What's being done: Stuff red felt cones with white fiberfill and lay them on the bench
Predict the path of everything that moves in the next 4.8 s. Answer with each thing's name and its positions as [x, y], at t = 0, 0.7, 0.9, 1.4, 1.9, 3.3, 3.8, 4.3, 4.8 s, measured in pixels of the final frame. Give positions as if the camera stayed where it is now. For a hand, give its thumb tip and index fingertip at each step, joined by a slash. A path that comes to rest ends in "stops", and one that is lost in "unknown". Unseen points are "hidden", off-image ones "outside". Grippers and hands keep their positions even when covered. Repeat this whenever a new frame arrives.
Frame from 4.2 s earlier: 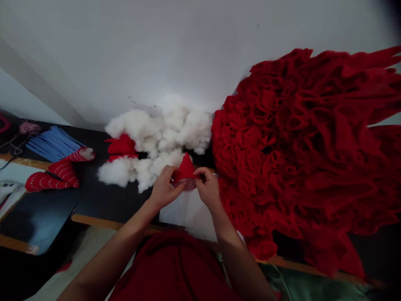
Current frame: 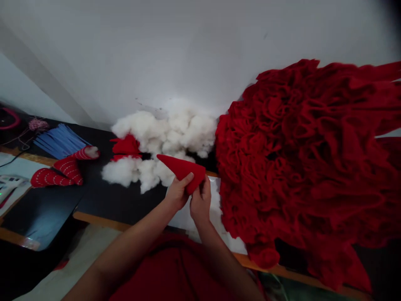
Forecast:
red felt cone: [185, 171] [182, 171] [180, 171] [188, 182] [168, 181] hidden hidden hidden hidden
left hand: [190, 172]/[191, 169] [182, 166]/[186, 167] [184, 171]/[179, 164] [195, 194]/[186, 176] [170, 179]/[169, 175] [208, 237]/[204, 235] [158, 217]/[157, 218] [141, 199]/[141, 188] [153, 181]/[156, 177]
right hand: [196, 181]/[201, 171] [188, 184]/[190, 172] [201, 182]/[201, 173] [195, 167]/[192, 171] [195, 180]/[195, 180] unknown

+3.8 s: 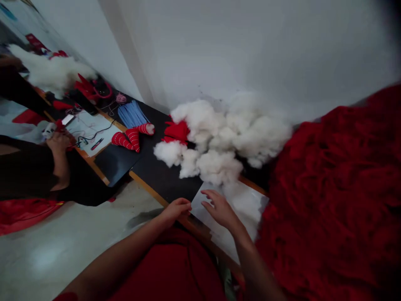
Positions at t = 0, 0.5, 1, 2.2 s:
small ball of white fiberfill: [189, 164] [191, 159] [193, 164] [184, 157]
left hand: [192, 204]/[190, 204] [179, 181]/[181, 171] [193, 170]/[196, 167] [180, 141]/[181, 140]
right hand: [203, 202]/[199, 192] [190, 175]/[186, 175] [191, 167]/[191, 163] [192, 146]/[193, 146]

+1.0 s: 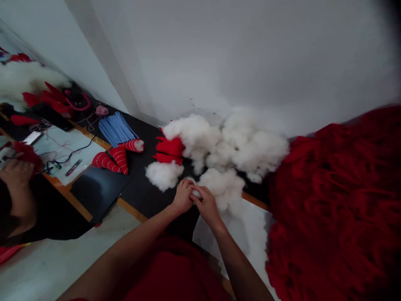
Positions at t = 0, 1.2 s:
left hand: [193, 194]/[197, 190] [179, 168]/[181, 167]
right hand: [193, 194]/[192, 189] [195, 178]/[196, 176]

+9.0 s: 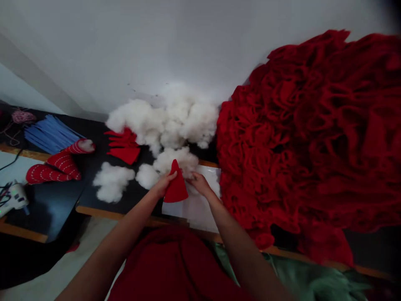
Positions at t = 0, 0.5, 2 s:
red felt cone: [176, 186] [174, 185] [195, 213]
loose tuft of white fiberfill: [189, 170] [223, 187] [209, 200]
left hand: [177, 172]/[181, 171] [175, 170]/[178, 168] [196, 194]/[201, 188]
right hand: [188, 178]/[187, 176] [230, 188]/[224, 187] [208, 207]/[202, 191]

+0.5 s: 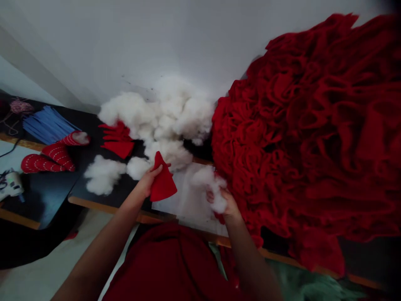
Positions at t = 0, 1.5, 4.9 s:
red felt cone: [162, 181] [178, 210] [181, 193]
loose tuft of white fiberfill: [211, 186] [195, 198] hidden
left hand: [163, 165]/[168, 164] [180, 191]/[187, 186] [171, 173]/[175, 160]
right hand: [217, 187]/[213, 185] [193, 204]/[188, 188] [174, 209]/[171, 179]

